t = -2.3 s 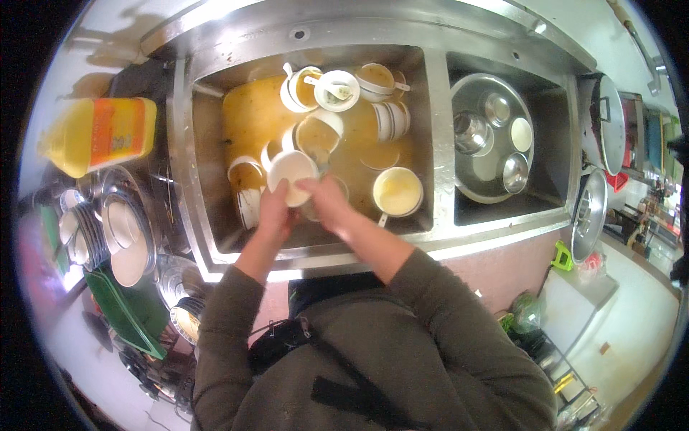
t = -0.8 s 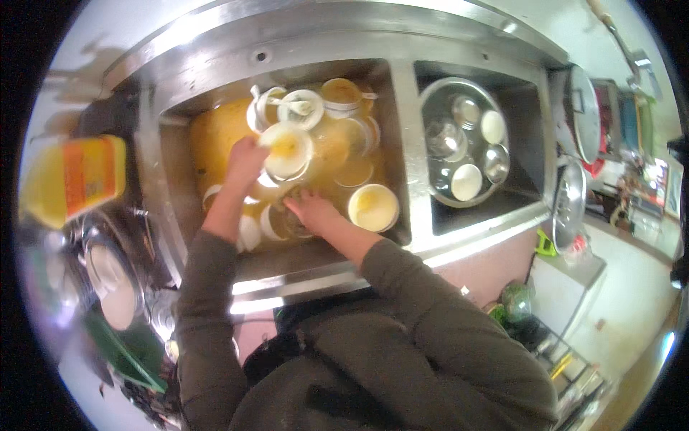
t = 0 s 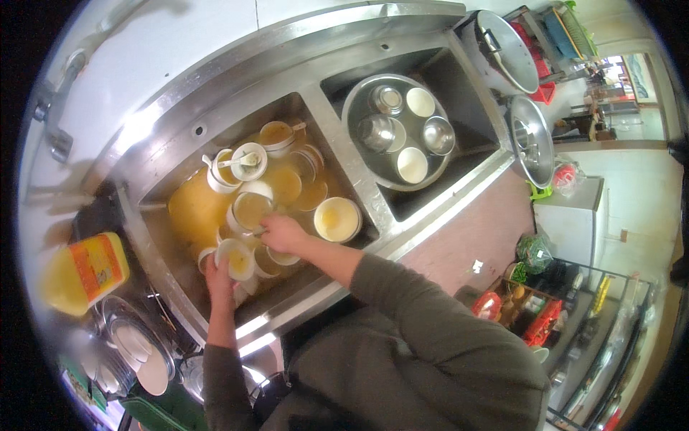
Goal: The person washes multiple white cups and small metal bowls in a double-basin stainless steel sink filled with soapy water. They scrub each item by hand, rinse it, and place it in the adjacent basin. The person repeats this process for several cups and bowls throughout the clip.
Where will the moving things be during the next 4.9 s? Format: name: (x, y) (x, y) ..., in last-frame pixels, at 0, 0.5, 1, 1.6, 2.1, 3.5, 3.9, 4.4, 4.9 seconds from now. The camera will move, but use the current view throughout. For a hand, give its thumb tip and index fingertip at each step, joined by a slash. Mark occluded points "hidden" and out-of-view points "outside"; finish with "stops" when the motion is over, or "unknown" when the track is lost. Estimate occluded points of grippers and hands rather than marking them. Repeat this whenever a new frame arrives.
white bowl: (235, 260) (259, 259) (274, 250) (370, 140) (406, 161) (406, 158) (406, 158) hidden hidden
white bowl: (303, 165) (303, 165) (303, 165) (303, 165) (297, 164) (273, 242) (257, 251) (370, 127) (411, 154)
white bowl: (309, 194) (309, 194) (309, 194) (309, 194) (309, 194) (309, 194) (309, 194) (309, 194) (284, 218)
grey dishcloth: (256, 230) (257, 236) (275, 227) (260, 219) (260, 219) (267, 218) (273, 240) (261, 239) (261, 239)
left hand: (224, 252)/(224, 247) (248, 242)/(255, 243) (267, 244)/(267, 239) (301, 203)/(299, 193) (287, 168)/(287, 156) (260, 245)/(267, 242) (254, 248)/(261, 249) (305, 207)/(307, 209) (282, 223)/(276, 221)
right hand: (270, 237)/(260, 223) (280, 251)/(268, 252) (273, 243)/(265, 217) (383, 158)/(383, 135) (413, 163)/(415, 150) (283, 228)/(271, 221) (261, 253)/(256, 227) (383, 139)/(386, 117) (381, 166)/(380, 153)

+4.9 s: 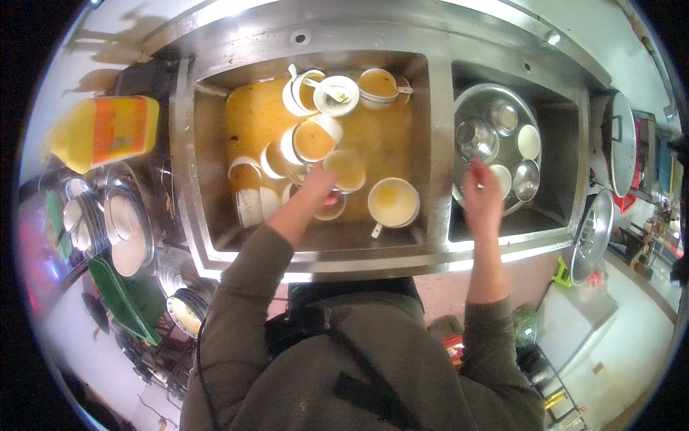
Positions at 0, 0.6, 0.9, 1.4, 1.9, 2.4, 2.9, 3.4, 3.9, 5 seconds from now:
white bowl: (343, 170) (262, 189) (296, 168) (302, 173) (317, 163) (493, 185) stops
small white dish: hidden hidden hidden hidden hidden hidden (361, 150) (263, 181) (304, 197) (433, 125)
grey dishcloth: (303, 178) (316, 180) (291, 175) (325, 164) (329, 170) (334, 175) (338, 181) (317, 169) (310, 169) (292, 178)
left hand: (336, 172)/(331, 166) (271, 180)/(256, 171) (288, 157)/(290, 156) (299, 176)/(304, 172) (328, 180)/(331, 176) (369, 137)/(370, 134) (354, 143)/(345, 129) (258, 185)/(260, 163) (291, 168)/(305, 166) (354, 157)/(352, 158)
right hand: (466, 178)/(471, 165) (313, 184)/(308, 168) (285, 194)/(284, 171) (317, 177)/(321, 151) (339, 166)/(357, 137) (505, 195)/(511, 186) (373, 198)/(368, 182) (328, 179)/(327, 167) (308, 186)/(318, 179) (435, 137)/(444, 132)

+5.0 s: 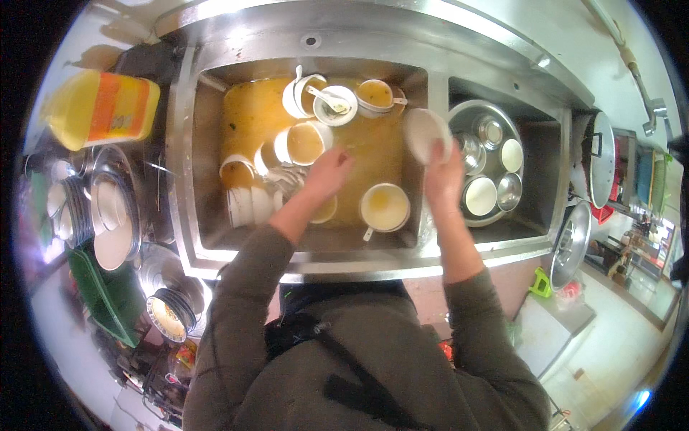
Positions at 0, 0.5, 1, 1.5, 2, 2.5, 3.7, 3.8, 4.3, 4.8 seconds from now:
small white dish: (427, 136) (454, 182) (454, 182) hidden hidden hidden hidden hidden hidden hidden
small white dish: hidden hidden (312, 161) (273, 185) (290, 191) (283, 172) (498, 162) (493, 166) stops
small white dish: hidden hidden (354, 169) (354, 169) hidden hidden hidden hidden (264, 153) (300, 192)
grey dishcloth: (284, 180) (284, 180) (305, 206) (291, 188) (315, 181) hidden (299, 173) (299, 173) (298, 170) (297, 180)
left hand: (348, 162)/(345, 163) (365, 161)/(363, 152) (305, 159)/(294, 147) (268, 182)/(274, 170) (280, 186)/(287, 185) (273, 174)/(281, 184) (366, 165)/(369, 151) (365, 167)/(368, 156) (260, 159)/(258, 145) (286, 174)/(293, 168)
right hand: (429, 146)/(436, 142) (475, 173)/(486, 164) (322, 214)/(311, 201) (289, 182)/(290, 171) (306, 185)/(307, 168) (289, 184)/(304, 157) (498, 161)/(503, 166) (495, 170)/(502, 170) (308, 192)/(304, 167) (300, 186)/(307, 163)

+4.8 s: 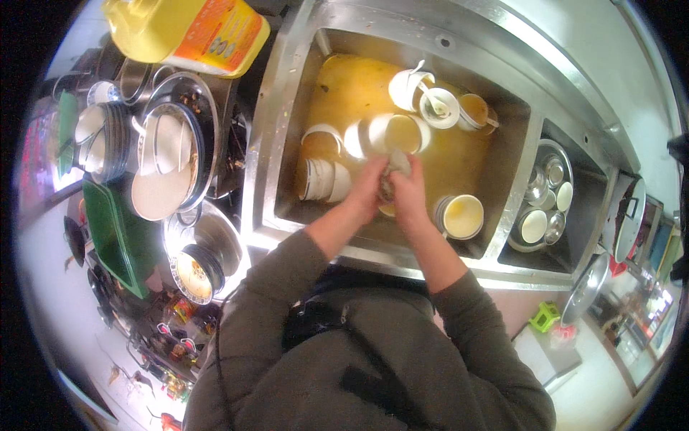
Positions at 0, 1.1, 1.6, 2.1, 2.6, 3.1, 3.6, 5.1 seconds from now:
small white dish: (388, 181) (438, 181) (529, 214) (521, 209) stops
small white dish: hidden hidden hidden (413, 146) (348, 175) (381, 186) (398, 162) (549, 201)
white bowl: (439, 108) (439, 108) (439, 108) (439, 108) (439, 108) (439, 108) (439, 108) (361, 156)
grey dishcloth: (396, 170) (464, 203) (464, 203) (464, 203) (392, 191) (421, 179) (426, 203) (406, 199)
left hand: (381, 161)/(384, 156) (412, 179)/(404, 194) (435, 144)/(435, 134) (404, 150)/(405, 139) (352, 171)/(355, 157) (377, 168)/(382, 169) (390, 152)/(386, 160) (356, 149)/(345, 138)
right hand: (391, 176)/(399, 155) (452, 186)/(452, 179) (544, 217)/(548, 213) (441, 190)/(438, 178) (386, 185)/(385, 171) (401, 177)/(399, 163) (395, 180)/(386, 171) (401, 186)/(402, 175)

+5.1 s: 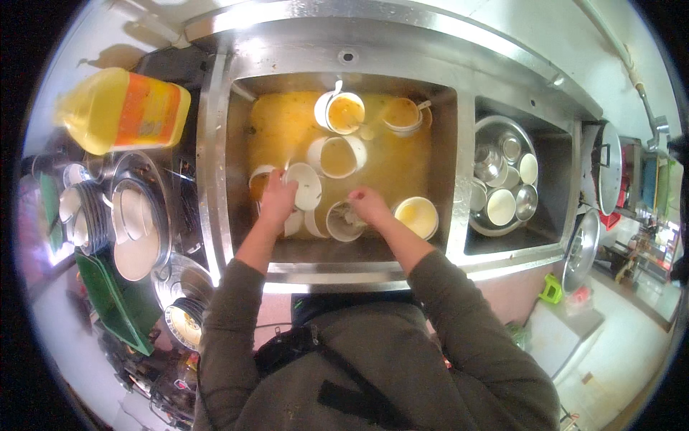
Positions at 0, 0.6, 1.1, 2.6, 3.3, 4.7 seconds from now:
white bowl: (303, 186) (307, 195) (328, 216) (500, 195) (503, 207) (503, 207)
white bowl: (402, 114) (402, 114) (402, 114) (402, 114) (377, 121) (332, 168)
grey dishcloth: (347, 218) (324, 200) (322, 219) (390, 166) (390, 166) hidden
left hand: (296, 182)/(287, 173) (312, 188)/(296, 179) (332, 192)/(335, 198) (390, 123)/(387, 129) (373, 121)/(357, 101) (334, 189)/(323, 172)
right hand: (352, 204)/(352, 193) (343, 199)/(348, 181) (345, 223)/(337, 216) (508, 202)/(511, 196) (394, 202)/(390, 185) (366, 183)/(376, 171)

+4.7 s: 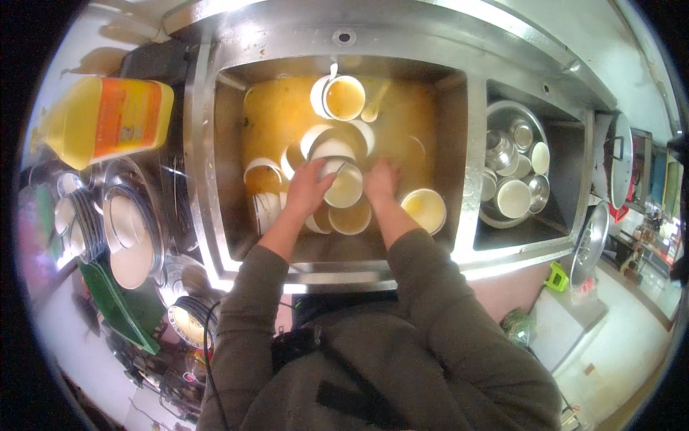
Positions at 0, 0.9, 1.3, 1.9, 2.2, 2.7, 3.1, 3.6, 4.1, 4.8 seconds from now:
white bowl: (332, 157) (330, 161) (331, 173) (310, 167) (323, 130) (533, 175) (532, 181) stops
small white dish: hidden hidden hidden hidden hidden hidden hidden (329, 174) (315, 176) (337, 194)
grey dishcloth: hidden (333, 161) (351, 138) (339, 146) (340, 147) (341, 148) (341, 148) (339, 142) (324, 168) (345, 224)
left hand: (335, 179)/(322, 162) (314, 150)/(314, 148) (318, 176)/(322, 171) (315, 159)/(318, 162) (338, 145)/(341, 141) (394, 172)/(393, 167) (402, 161)/(403, 157) (324, 178)/(319, 159) (305, 159)/(313, 153) (329, 180)/(329, 184)
right hand: (369, 171)/(380, 158) (314, 189)/(313, 154) (352, 168)/(340, 154) (323, 168)/(336, 139) (355, 133)/(365, 113) (536, 182)/(534, 182) (506, 148)/(514, 135) (353, 158)/(355, 140) (323, 177)/(329, 152) (338, 204)/(333, 184)

